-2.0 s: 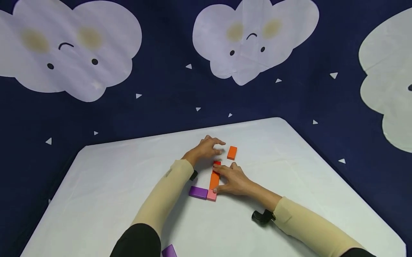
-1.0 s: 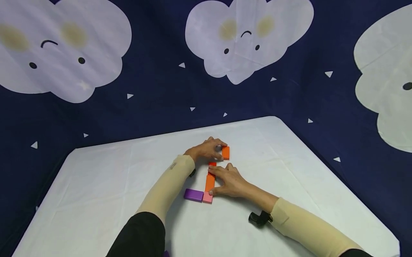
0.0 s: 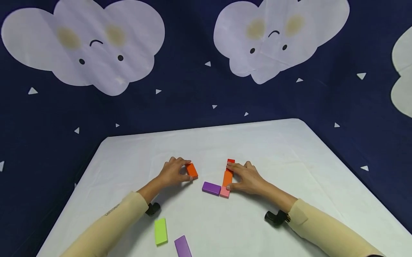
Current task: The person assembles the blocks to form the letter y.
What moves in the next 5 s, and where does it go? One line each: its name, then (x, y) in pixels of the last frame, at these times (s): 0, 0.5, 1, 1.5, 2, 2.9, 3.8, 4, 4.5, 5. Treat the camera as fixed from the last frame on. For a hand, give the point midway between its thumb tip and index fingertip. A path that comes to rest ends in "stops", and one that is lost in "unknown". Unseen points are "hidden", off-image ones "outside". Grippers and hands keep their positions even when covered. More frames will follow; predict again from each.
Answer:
orange block: (192, 171) (192, 181) stops
left hand: (192, 170) (191, 179) (191, 181) (192, 182) (193, 181) (194, 180) (187, 173) (183, 175) (181, 211) (187, 243)

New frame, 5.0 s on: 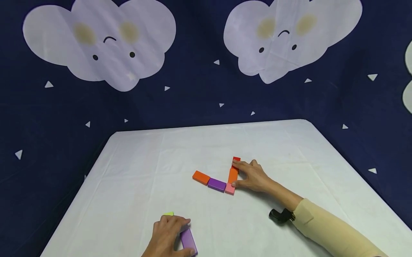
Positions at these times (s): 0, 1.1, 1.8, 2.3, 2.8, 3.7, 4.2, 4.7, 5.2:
light purple block: (189, 241) (190, 237) (218, 214) (224, 212) (225, 207) (224, 206) (226, 203) stops
left hand: (194, 236) (195, 236) (221, 215) (226, 212) (227, 209) (224, 204) stops

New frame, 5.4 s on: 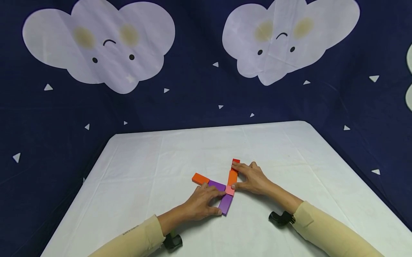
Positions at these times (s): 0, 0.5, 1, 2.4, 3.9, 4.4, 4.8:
lime green block: hidden hidden hidden (168, 226) (205, 227) (212, 230) (214, 232)
left hand: (224, 204) (225, 204) (221, 200) (171, 227) (205, 227) (212, 230) (214, 232)

